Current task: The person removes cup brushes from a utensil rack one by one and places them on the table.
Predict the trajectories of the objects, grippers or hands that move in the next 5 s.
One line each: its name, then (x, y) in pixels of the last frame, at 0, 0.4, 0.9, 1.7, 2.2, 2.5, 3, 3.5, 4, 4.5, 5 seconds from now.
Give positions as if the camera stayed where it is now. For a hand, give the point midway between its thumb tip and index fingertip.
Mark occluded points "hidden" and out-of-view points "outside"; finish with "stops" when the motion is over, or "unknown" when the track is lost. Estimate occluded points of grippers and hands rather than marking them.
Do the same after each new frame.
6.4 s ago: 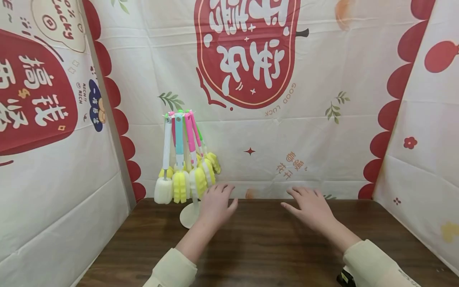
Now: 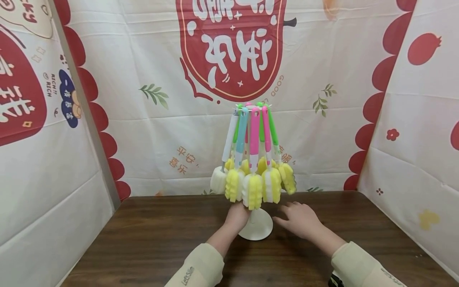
right hand: (283, 215) (281, 217) (277, 219) (278, 204) (274, 175) (271, 158) (266, 132) (257, 117) (257, 116) stops

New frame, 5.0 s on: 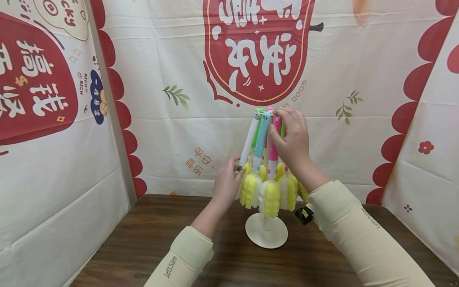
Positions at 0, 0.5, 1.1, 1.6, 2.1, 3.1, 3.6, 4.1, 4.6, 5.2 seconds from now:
white-handled white sponge brush: (243, 160) (242, 160) (240, 160) (231, 155) (221, 163) (194, 185) (178, 191) (168, 198) (157, 203) (149, 211)
left hand: (249, 163) (247, 165) (245, 163) (237, 160) (227, 168) (201, 187) (184, 193) (173, 199) (163, 203) (154, 211)
right hand: (279, 118) (279, 117) (282, 113) (281, 114) (282, 114) (286, 114) stops

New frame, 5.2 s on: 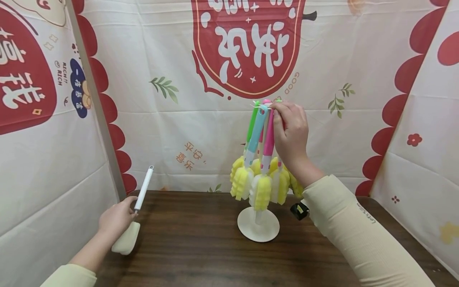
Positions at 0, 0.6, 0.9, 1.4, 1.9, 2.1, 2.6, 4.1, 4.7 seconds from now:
white-handled white sponge brush: (138, 208) (131, 217) (131, 223) (136, 227) stops
left hand: (144, 207) (138, 216) (138, 222) (143, 227) (143, 228) (144, 228) (144, 223) (224, 187) (238, 185)

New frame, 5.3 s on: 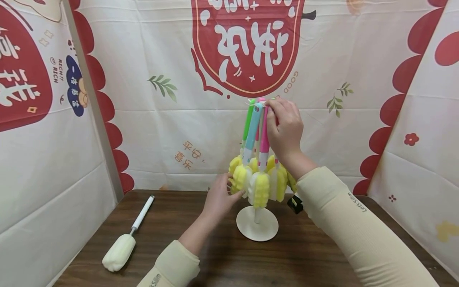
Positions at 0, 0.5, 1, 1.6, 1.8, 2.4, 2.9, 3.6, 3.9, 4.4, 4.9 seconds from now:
blue-handled yellow sponge brush: (247, 154) (245, 154) (244, 156) (243, 154) (243, 154) (232, 148) (222, 156) (205, 171) (193, 175) (186, 187) (176, 197)
left hand: (246, 184) (242, 185) (240, 189) (239, 188) (239, 187) (235, 185) (226, 193) (205, 209) (193, 212) (180, 223) (168, 232)

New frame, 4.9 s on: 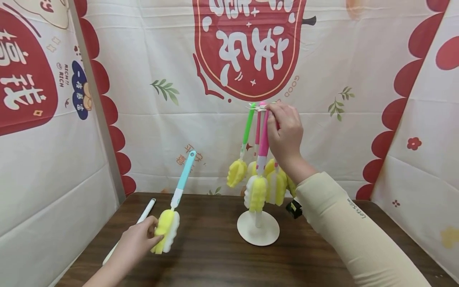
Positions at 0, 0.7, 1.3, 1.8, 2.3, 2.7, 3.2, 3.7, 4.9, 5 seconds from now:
blue-handled yellow sponge brush: (176, 199) (166, 213) (159, 223) (157, 225) (159, 228) (157, 229) (157, 230) stops
left hand: (168, 235) (157, 246) (151, 253) (152, 252) (154, 251) (154, 250) (156, 249) (154, 249) (189, 219) (192, 217)

